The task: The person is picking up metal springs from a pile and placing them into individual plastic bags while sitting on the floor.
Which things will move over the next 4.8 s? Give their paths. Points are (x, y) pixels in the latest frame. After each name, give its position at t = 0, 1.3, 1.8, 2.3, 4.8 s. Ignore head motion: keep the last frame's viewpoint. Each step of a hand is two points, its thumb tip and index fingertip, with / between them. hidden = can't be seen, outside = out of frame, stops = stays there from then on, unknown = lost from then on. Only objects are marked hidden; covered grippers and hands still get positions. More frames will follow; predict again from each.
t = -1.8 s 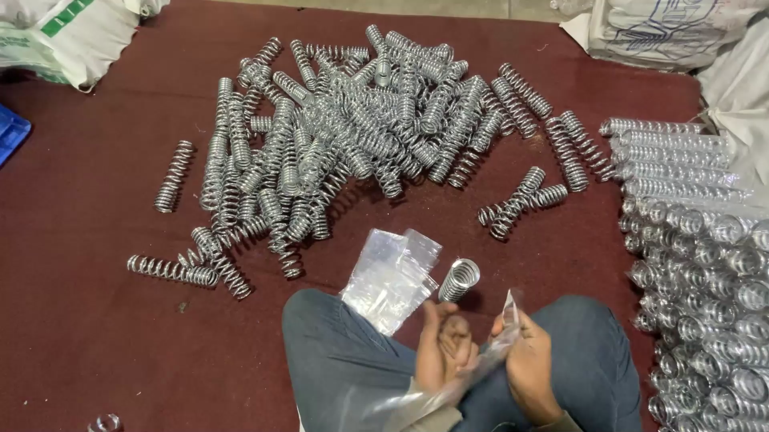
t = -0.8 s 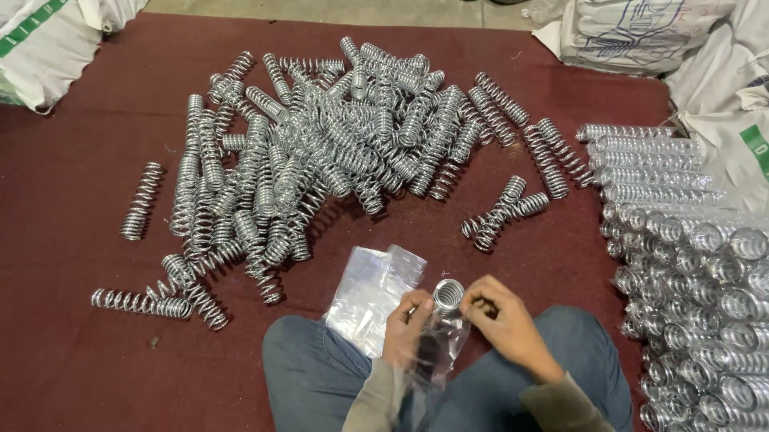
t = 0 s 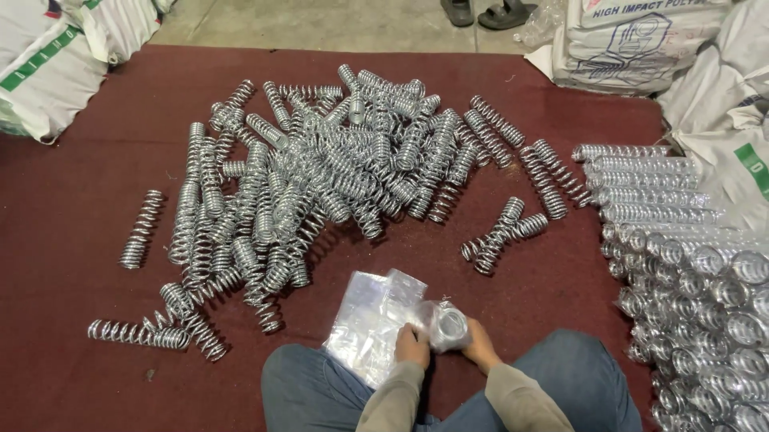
chrome coil spring: (448, 328) (483, 395) (595, 176) (659, 192) (662, 207)
clear plastic bag: (443, 325) (481, 401) (595, 175) (658, 190) (662, 207)
left hand: (423, 331)/(420, 337) (511, 390)/(499, 371) unknown
right hand: (455, 333)/(446, 322) (493, 382)/(482, 355) (622, 210)/(611, 185) (577, 212)/(591, 199) (456, 360)/(463, 392)

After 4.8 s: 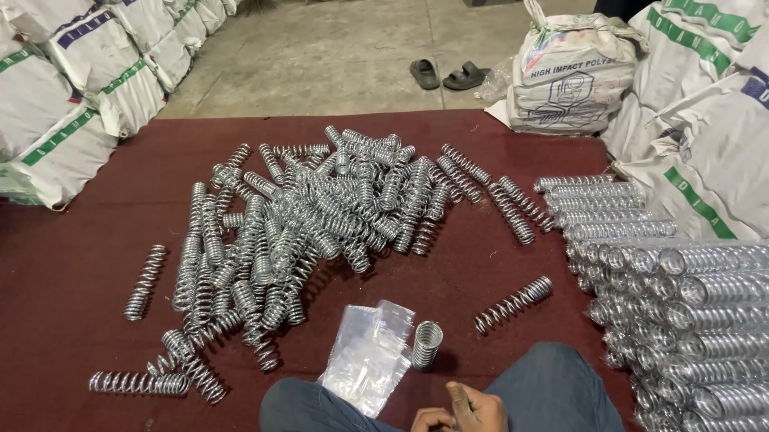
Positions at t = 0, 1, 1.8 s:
clear plastic bag: hidden (444, 366) (425, 352)
left hand: (444, 417)/(457, 424) (414, 324)/(416, 331) (416, 373)/(407, 343)
right hand: (452, 384)/(462, 417) (439, 318)/(437, 324) (441, 364)/(430, 343)

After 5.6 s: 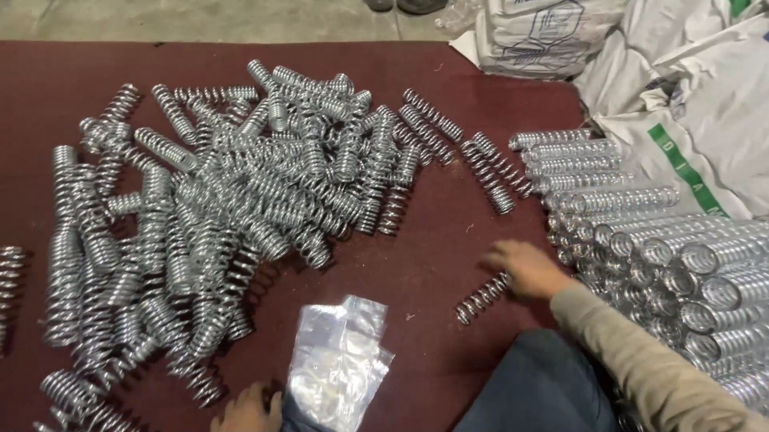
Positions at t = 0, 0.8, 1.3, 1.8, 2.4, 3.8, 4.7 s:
chrome coil spring: (490, 294) (408, 366) (410, 363) (410, 363) (410, 363) (422, 403) (448, 427)
clear plastic bag: hidden (275, 345) outside outside (428, 384) (419, 396) (444, 429)
left hand: (284, 391)/(265, 388) (255, 360)/(254, 346) outside outside (394, 335)/(400, 348) (439, 419)/(397, 380) (368, 360)/(321, 329)
right hand: (515, 275)/(488, 257) (406, 381)/(404, 348) outside outside (429, 333)/(426, 340) (435, 398)/(417, 387) (461, 414)/(440, 413)

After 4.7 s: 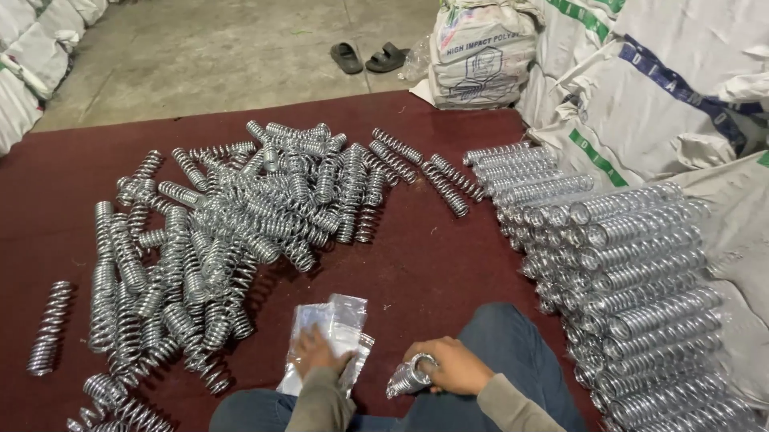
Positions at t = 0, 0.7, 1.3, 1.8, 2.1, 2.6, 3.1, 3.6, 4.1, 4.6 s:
chrome coil spring: (412, 374) (573, 186) hidden hidden hidden hidden hidden hidden hidden hidden
chrome coil spring: (445, 190) (445, 190) (434, 211) (416, 301) (392, 332) (390, 321) stops
clear plastic bag: (410, 377) (574, 187) hidden hidden hidden hidden hidden hidden hidden hidden
clear plastic bag: hidden hidden hidden (321, 364) (320, 365) (328, 359) (416, 355) (408, 373) (382, 353) (397, 327)
stack of clear plastic bags: (329, 344) (347, 344) (335, 352) stops
left hand: (359, 352)/(317, 330) (337, 364)/(299, 350) (333, 363)/(309, 358) (301, 345)/(290, 357) (285, 367)/(290, 359) (321, 359)/(324, 352) (356, 368)/(384, 383) (372, 345)/(388, 363) (380, 323)/(379, 331) (381, 337)/(369, 326)
right hand: (422, 363)/(406, 365) (538, 200)/(543, 189) (427, 243)/(447, 227) (388, 327)/(397, 305) (382, 348)/(392, 328) (357, 367)/(351, 315) (418, 312)/(413, 314) (408, 353)/(414, 363) (402, 308)/(402, 317) (410, 328)/(404, 322)

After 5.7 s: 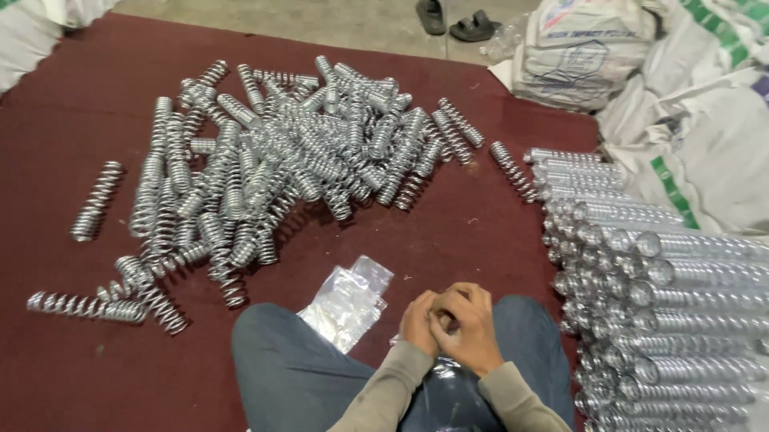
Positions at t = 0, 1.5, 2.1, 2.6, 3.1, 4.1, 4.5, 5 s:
chrome coil spring: (272, 216) (312, 246) (417, 275) (419, 276) (419, 276) (419, 276) (425, 284) (409, 255)
clear plastic bag: (446, 378) (446, 378) (429, 358) (383, 325) (417, 383) (389, 263) (422, 277) (410, 250)
left hand: (447, 313)/(443, 320) (330, 251)/(313, 261) (413, 330)/(412, 330) (367, 320)/(346, 319) (430, 339)/(429, 332) (409, 266)/(412, 270) (401, 288)/(398, 286) (424, 295)/(410, 285)
right hand: (435, 317)/(435, 308) (473, 259)/(476, 239) (399, 271)/(409, 261) (419, 332)/(414, 322) (433, 325)/(435, 321) (430, 268)/(427, 268) (425, 283)/(427, 276) (410, 321)/(423, 279)

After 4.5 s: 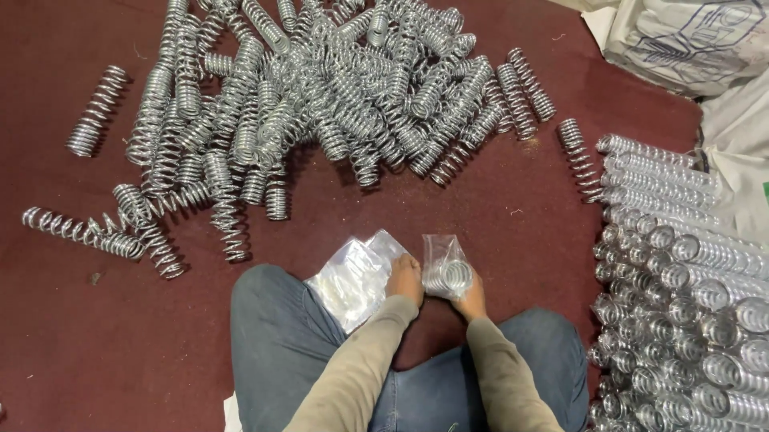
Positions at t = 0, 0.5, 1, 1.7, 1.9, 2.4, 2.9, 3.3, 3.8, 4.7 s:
chrome coil spring: (448, 277) (439, 248) (431, 339) (591, 248) outside hidden hidden hidden hidden hidden
chrome coil spring: (226, 205) (226, 205) (226, 205) (226, 205) (227, 209) (281, 219) (425, 285) (424, 290) (422, 311) (427, 312)
clear plastic bag: (446, 266) (441, 240) (433, 335) (589, 247) outside hidden hidden hidden hidden hidden
clear plastic bag: hidden hidden hidden hidden hidden hidden (359, 278) (353, 277) (352, 280) (377, 294)
left hand: (419, 270)/(416, 267) (445, 292)/(430, 274) (447, 326)/(455, 314) (272, 276)/(266, 264) (241, 262)/(223, 239) (293, 218)/(271, 217) (344, 264)/(336, 258) (323, 228)/(324, 227) (338, 245)/(317, 249) (351, 270)/(352, 270)
right hand: (448, 274)/(451, 265) (424, 318)/(447, 273) (433, 342)/(423, 340) (641, 280)/(623, 254) (738, 253)/(760, 236) (494, 290)/(508, 254) (403, 292)/(415, 274) (416, 300)/(457, 253) (409, 313)/(422, 286) (406, 307)/(419, 253)

